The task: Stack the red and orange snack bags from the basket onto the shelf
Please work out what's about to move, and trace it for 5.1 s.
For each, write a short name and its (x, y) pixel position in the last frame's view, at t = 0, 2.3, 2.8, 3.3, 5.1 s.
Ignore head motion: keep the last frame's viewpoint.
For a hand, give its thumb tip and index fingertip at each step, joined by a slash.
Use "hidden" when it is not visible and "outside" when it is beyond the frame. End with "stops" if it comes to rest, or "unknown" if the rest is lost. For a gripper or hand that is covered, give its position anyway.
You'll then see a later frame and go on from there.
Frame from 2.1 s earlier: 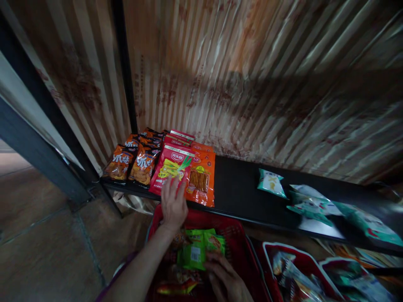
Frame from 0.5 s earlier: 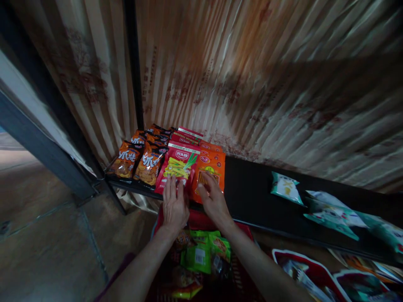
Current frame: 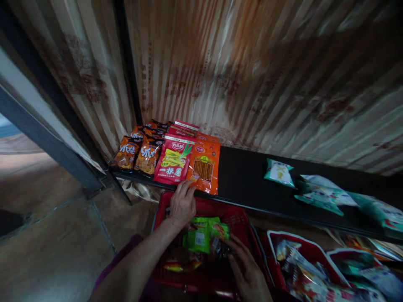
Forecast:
dark brown potato chip bag with checkered top: hidden (193, 224) (216, 250) (225, 249) (220, 245)
left hand: (191, 196)/(198, 188) (189, 221)/(189, 221) (209, 239)/(205, 241) (212, 227)/(207, 227) (213, 217)/(208, 220)
right hand: (229, 255)/(224, 241) (232, 248)/(225, 243) (236, 230)/(227, 234) (239, 227)/(239, 230) unknown

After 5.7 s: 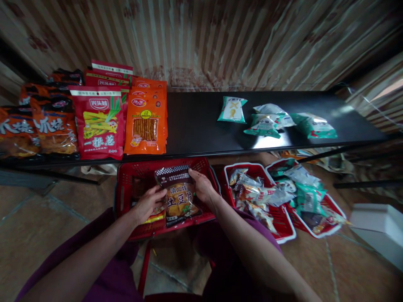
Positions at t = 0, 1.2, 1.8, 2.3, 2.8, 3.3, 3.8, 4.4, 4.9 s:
dark brown potato chip bag with checkered top: (178, 195) (166, 189) (162, 186) (162, 186) (161, 188) (168, 184) (161, 180) (165, 185) (161, 199)
right hand: (188, 170)/(188, 173) (178, 187)/(178, 182) (176, 193)/(179, 192) (180, 185)/(183, 185) (179, 187)/(184, 190) (183, 182)/(188, 185) (176, 191)/(178, 191) (176, 197)/(179, 197) (182, 206)/(179, 200)

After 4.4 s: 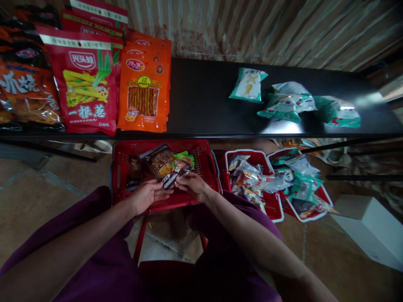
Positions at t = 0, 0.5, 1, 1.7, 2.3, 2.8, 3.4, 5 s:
dark brown potato chip bag with checkered top: (164, 166) (159, 180) (156, 180) (158, 179) (162, 175) (160, 175) (168, 182) (168, 189)
left hand: (163, 184)/(166, 181) (142, 164)/(141, 166) (140, 165)/(138, 168) (142, 162)/(141, 164) (152, 165)/(150, 162) (150, 161)/(163, 166) (164, 176)/(165, 171) (165, 178)/(168, 172)
right hand: (175, 179)/(179, 179) (181, 188)/(178, 183) (178, 183)/(177, 181) (182, 176)/(184, 179) (176, 182)/(178, 187) (168, 199)/(167, 200) (191, 158)/(190, 156) (229, 194)/(209, 194)

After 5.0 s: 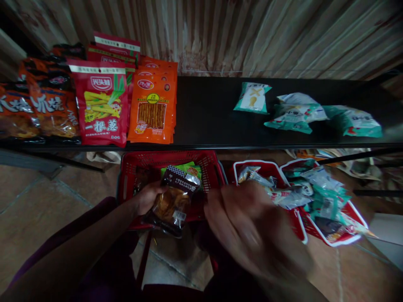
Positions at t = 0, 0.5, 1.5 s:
dark brown potato chip bag with checkered top: (173, 201) (171, 198) (176, 193)
right hand: (236, 208)/(215, 208) (191, 171)/(191, 173) (193, 168)/(195, 167)

